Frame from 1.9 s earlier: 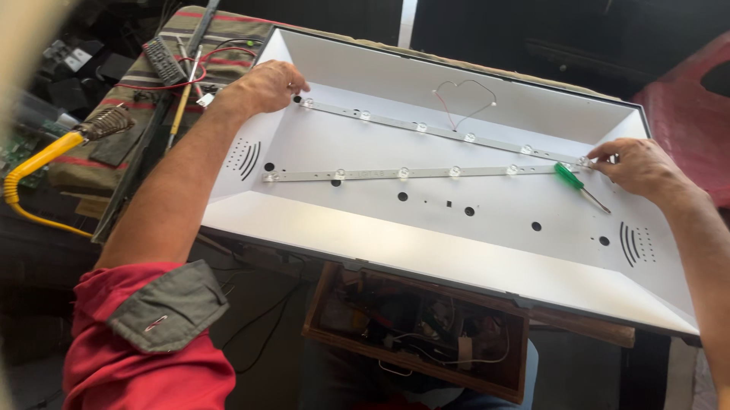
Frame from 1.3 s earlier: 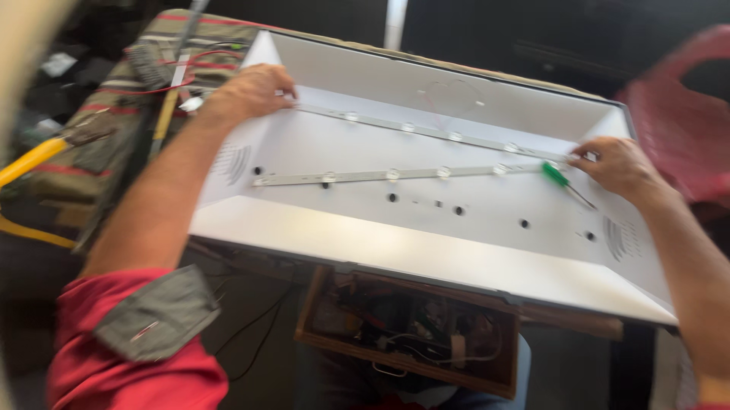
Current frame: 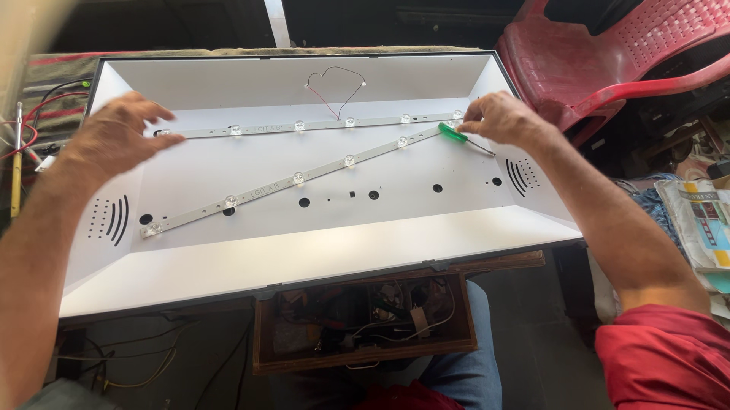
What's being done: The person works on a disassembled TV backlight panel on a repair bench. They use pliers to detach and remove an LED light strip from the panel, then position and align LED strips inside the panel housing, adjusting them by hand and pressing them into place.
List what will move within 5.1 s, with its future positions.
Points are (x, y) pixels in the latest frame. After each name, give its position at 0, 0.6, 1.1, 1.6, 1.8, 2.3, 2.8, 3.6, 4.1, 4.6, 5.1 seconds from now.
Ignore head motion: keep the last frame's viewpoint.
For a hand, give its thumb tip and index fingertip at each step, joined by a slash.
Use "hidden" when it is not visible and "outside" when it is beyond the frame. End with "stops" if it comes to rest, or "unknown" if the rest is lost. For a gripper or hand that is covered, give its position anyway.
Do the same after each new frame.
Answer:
LED strip without wires: (317, 172) (324, 171) (325, 177) (333, 193) (333, 192) (329, 195) (337, 197) (335, 198) (336, 198) (338, 191) (333, 195)
green-handled screwdriver: (462, 139) (468, 116) (483, 133) (502, 161) (504, 161) (504, 162) (505, 164) (502, 168) (504, 167) (505, 160) (508, 162)
left hand: (188, 145)/(178, 121) (236, 214)/(235, 198) (139, 206)/(165, 201) (163, 219)/(165, 208) (162, 213)/(162, 203) (150, 216)/(149, 206) (158, 218)/(158, 212) (162, 216)/(163, 210) (165, 215)/(166, 207) (153, 204)/(161, 195) (158, 212)/(159, 204)
right hand: (461, 130)/(468, 123) (463, 122)/(458, 111) (465, 143)/(470, 134) (484, 172)/(488, 161) (488, 171)/(489, 159) (486, 173)/(485, 165) (488, 176)/(487, 167) (484, 183)/(486, 171) (487, 181)/(490, 169) (489, 174)/(493, 163) (496, 173)/(490, 169)

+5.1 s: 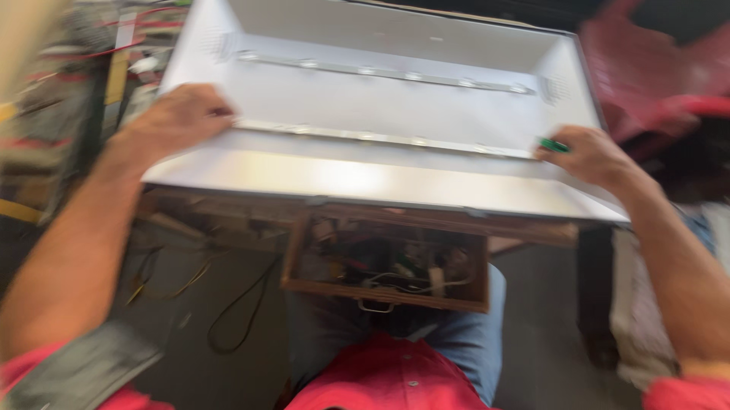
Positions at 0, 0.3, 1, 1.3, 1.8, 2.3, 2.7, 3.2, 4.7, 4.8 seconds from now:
green-handled screwdriver: (561, 147) (557, 147) (556, 143) (555, 142) (557, 147) (559, 144) (561, 144) (561, 143) (410, 105) (392, 104)
left hand: (229, 123)/(230, 117) (224, 122)/(223, 122) (226, 121)/(223, 116) (228, 121)/(228, 115) (229, 124)/(228, 117) (231, 121)/(233, 116) (236, 125)/(234, 118) (234, 119)/(236, 112) (138, 88)/(135, 86) (111, 101)/(113, 102)
right hand: (546, 157)/(541, 152) (534, 154)/(538, 152) (534, 153)/(536, 150) (535, 155)/(536, 150) (535, 159)/(538, 151) (538, 156)/(543, 148) (539, 157)/(544, 151) (540, 155)/(541, 152) (402, 117)/(404, 109) (386, 115)/(387, 107)

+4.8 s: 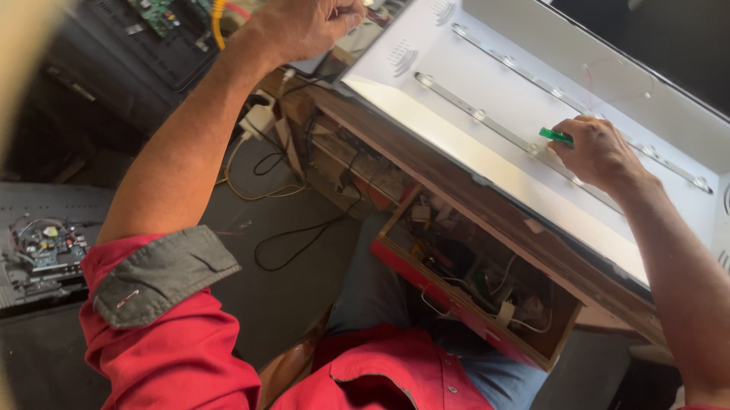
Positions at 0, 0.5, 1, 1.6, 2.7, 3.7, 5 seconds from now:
left hand: (358, 20)/(354, 21) (299, 55)/(295, 47) (330, 66)/(297, 36) (330, 69)/(299, 42) (328, 80)/(314, 60) (337, 80)/(315, 56) (336, 240)/(334, 230)
right hand: (552, 146)/(555, 139) (557, 135)/(554, 127) (567, 139)/(565, 127) (563, 138)/(563, 131) (561, 140)/(560, 132) (561, 141)/(561, 132) (429, 250)/(430, 240)

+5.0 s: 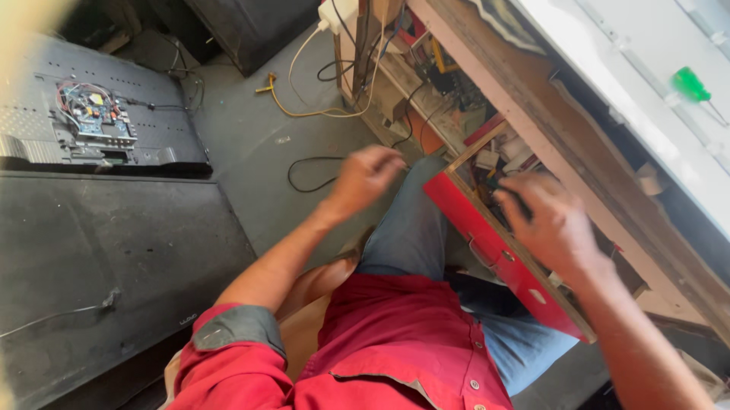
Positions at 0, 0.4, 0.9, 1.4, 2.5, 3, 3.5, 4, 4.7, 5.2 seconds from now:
left hand: (398, 164)/(397, 155) (475, 214)/(442, 166) (472, 213)/(444, 168) (472, 219)/(441, 174) (235, 91)/(233, 110) unknown
right hand: (511, 192)/(514, 182) (501, 232)/(512, 223) (487, 227)/(511, 206) (484, 219)/(500, 194) (479, 159)/(480, 161) (461, 163)/(463, 163) (472, 167)/(475, 169) (470, 167)/(474, 170) (439, 172)/(439, 169) (385, 164)/(386, 160)

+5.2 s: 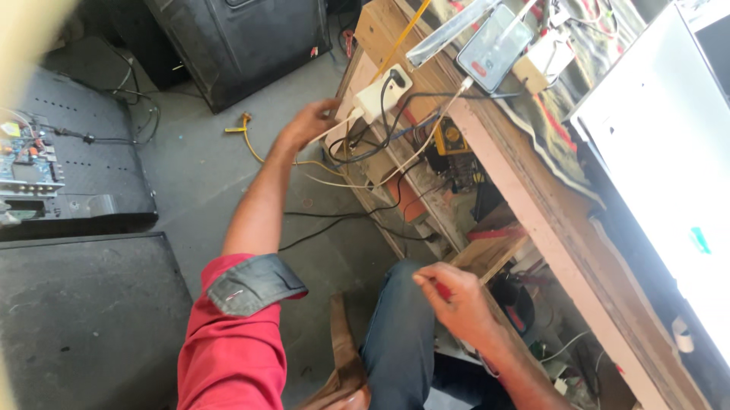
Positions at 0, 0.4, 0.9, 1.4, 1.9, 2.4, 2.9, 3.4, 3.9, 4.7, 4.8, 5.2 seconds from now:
yellow soldering iron cord: (342, 108) (327, 109) (265, 78) (260, 64) (269, 5) (212, 228) (491, 344) (256, 247) (395, 268) (436, 222) (440, 220) (498, 256)
black power cord with plug: (348, 216) (348, 216) (349, 214) (350, 217) (375, 248) stops
left hand: (357, 116)/(359, 90) (340, 107)/(347, 103) (271, 86)/(272, 63) (261, 70)/(263, 61) outside (281, 34)/(274, 18) (391, 184)/(367, 169) (210, 110)/(193, 117) (399, 154)/(394, 152) (385, 73)/(381, 102) (386, 68)/(380, 100) (385, 69)/(375, 78)
right hand: (420, 282)/(420, 277) (416, 263)/(417, 259) (394, 96)/(395, 80) (390, 86)/(393, 72) (322, 208)/(330, 152) (332, 256)/(333, 251) (347, 224)/(357, 222) (392, 208)/(392, 204) (355, 202)/(353, 194) (371, 232)/(362, 219) (374, 237)/(365, 224) (380, 248)/(378, 234)

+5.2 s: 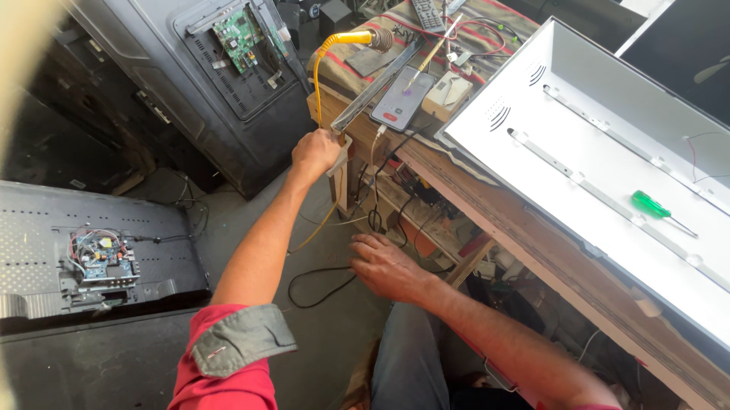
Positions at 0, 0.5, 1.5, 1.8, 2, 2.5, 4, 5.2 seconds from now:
yellow soldering iron cord: (314, 233) (330, 216) stops
left hand: (336, 133)/(335, 142) (337, 128)/(331, 135) (348, 115)/(342, 104) (350, 107)/(345, 96) (351, 105)/(347, 96) (369, 176)/(365, 166) (474, 369)/(476, 355) (487, 374)/(483, 364)
right hand: (357, 274)/(353, 263) (364, 293)/(361, 282) (436, 311)/(435, 302) (437, 308)/(436, 301) (438, 307)/(437, 300) (454, 304)/(451, 297) outside outside/(611, 404)

